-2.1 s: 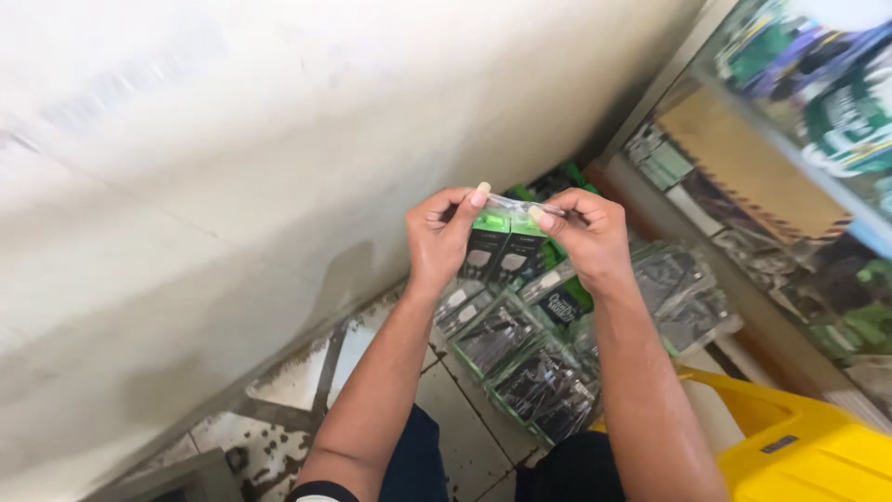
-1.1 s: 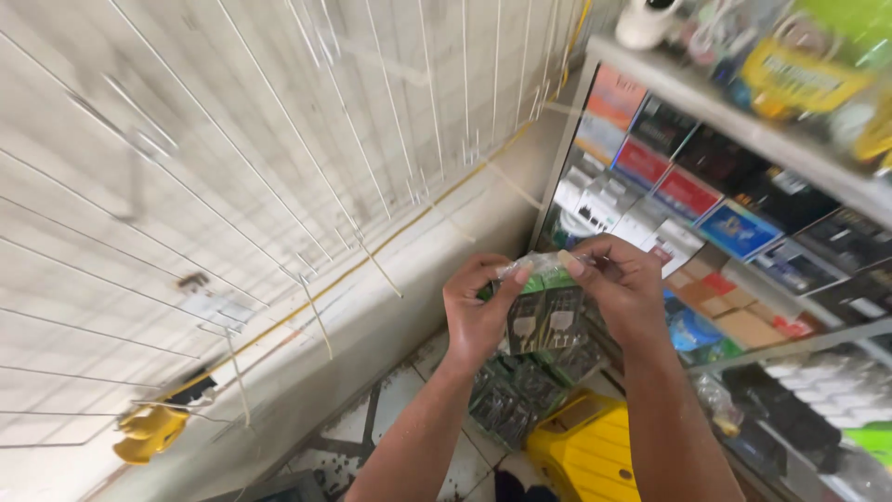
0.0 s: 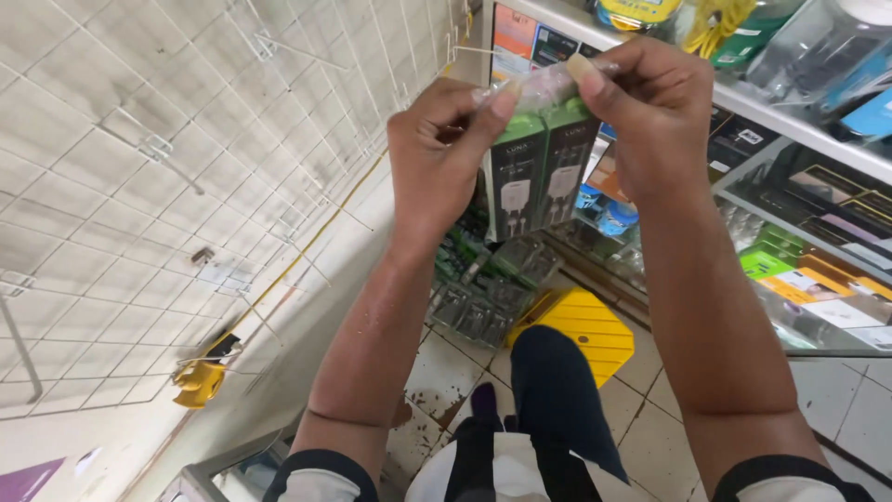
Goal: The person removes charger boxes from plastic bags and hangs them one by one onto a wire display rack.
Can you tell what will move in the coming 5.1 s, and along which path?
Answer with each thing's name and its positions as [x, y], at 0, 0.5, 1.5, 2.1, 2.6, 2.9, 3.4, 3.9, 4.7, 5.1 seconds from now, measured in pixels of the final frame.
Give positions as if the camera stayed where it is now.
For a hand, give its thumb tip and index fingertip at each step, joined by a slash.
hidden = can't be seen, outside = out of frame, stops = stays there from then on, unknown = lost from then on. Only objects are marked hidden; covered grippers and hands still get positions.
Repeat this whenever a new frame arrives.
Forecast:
bagged black and green charger box pair: [538, 165] [599, 94] hidden hidden hidden hidden hidden hidden hidden hidden
left hand: [505, 103]/[503, 102] [584, 4]/[571, 10] unknown
right hand: [584, 75]/[591, 73] outside unknown

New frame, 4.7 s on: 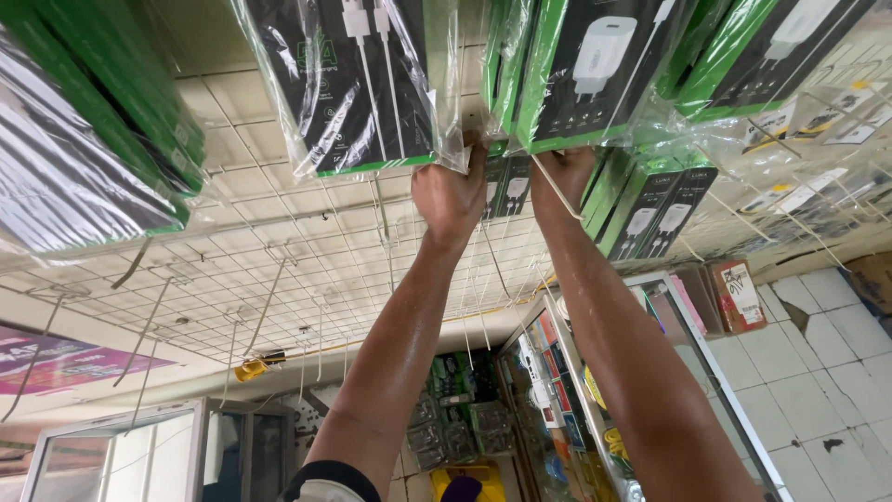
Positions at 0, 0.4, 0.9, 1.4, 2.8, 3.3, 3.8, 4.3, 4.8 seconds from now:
left hand: [481, 143]/[474, 141] [476, 150]/[468, 142] [478, 203]/[466, 189] [511, 290]/[507, 285] [380, 469]/[383, 462] [376, 447]/[377, 441] [397, 429]/[398, 424] [399, 424]/[401, 418] [399, 439]/[398, 427]
right hand: [531, 134]/[534, 126] [523, 147]/[528, 136] [550, 192]/[555, 186] [526, 282]/[533, 274] [395, 468]/[398, 463] [387, 444]/[389, 440] [400, 426]/[404, 420] [401, 417]/[403, 415] [410, 432]/[415, 424]

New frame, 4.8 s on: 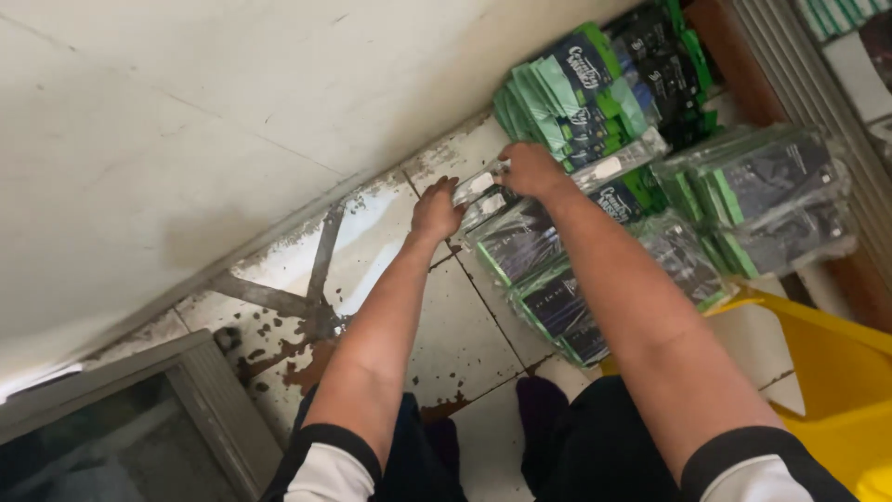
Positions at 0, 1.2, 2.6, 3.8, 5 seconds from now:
left hand: [465, 204]/[454, 177] [481, 215]/[476, 200] unknown
right hand: [495, 182]/[501, 160] [527, 183]/[547, 184] unknown

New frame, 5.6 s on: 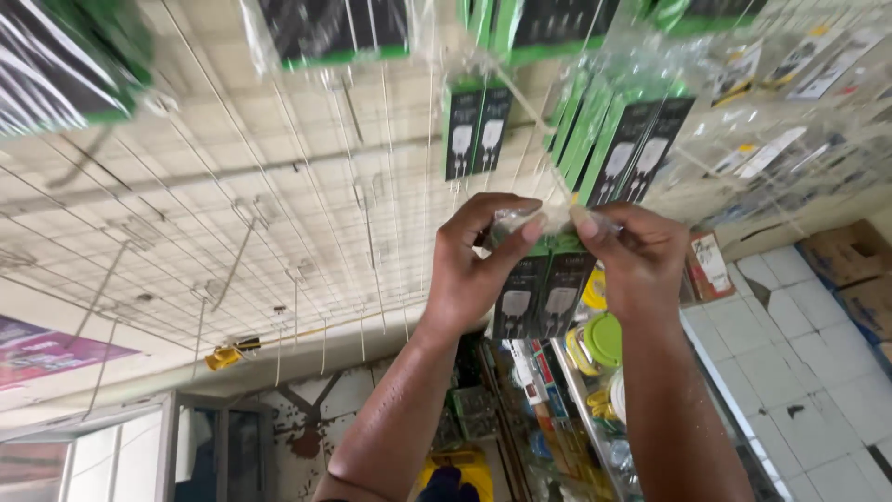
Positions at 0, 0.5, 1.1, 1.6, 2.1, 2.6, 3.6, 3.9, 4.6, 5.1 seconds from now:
bagged black and green charger box pair: [541, 286] [560, 254] [560, 233] [556, 220] [526, 169] [499, 136] [504, 136] [504, 136] hidden hidden
left hand: [535, 229]/[528, 213] [561, 166]/[550, 170] [557, 138]/[544, 140] [554, 129]/[543, 127] [511, 111]/[493, 102] [483, 82]/[467, 77] [479, 191]/[468, 180] [485, 247]/[480, 240] [423, 360]/[424, 349] [366, 430]/[369, 420]
right hand: [584, 226]/[584, 219] [606, 173]/[607, 165] [595, 140]/[595, 139] [588, 127]/[588, 127] [552, 87]/[549, 86] [523, 73]/[525, 73] [531, 166]/[537, 158] [502, 228]/[506, 221] [433, 352]/[433, 349] [374, 424]/[375, 422]

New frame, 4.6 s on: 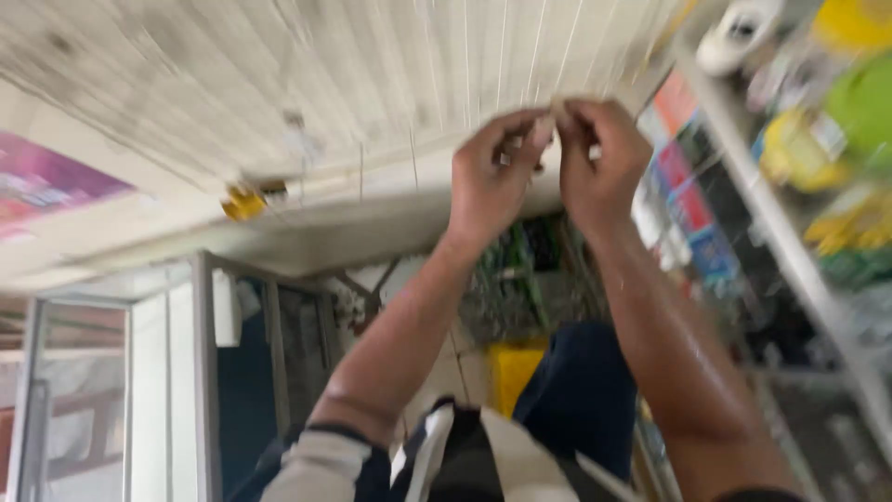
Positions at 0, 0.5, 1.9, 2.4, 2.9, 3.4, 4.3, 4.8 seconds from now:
bagged black and green charger box pair: hidden hidden hidden [468, 265] [486, 268] [491, 276] [479, 252] [466, 240]
left hand: [549, 117]/[547, 100] [439, 255]/[442, 241] [454, 235]/[456, 227] [464, 241]/[465, 235] [487, 261]/[484, 251] [486, 278]/[481, 266] [471, 263]/[473, 255] [460, 252]/[461, 242]
right hand: [568, 102]/[571, 92] [452, 246]/[453, 244] [459, 231]/[459, 227] [466, 237]/[467, 234] [483, 246]/[485, 244] [486, 245]/[489, 244] [502, 228]/[508, 237] [465, 235]/[474, 220]

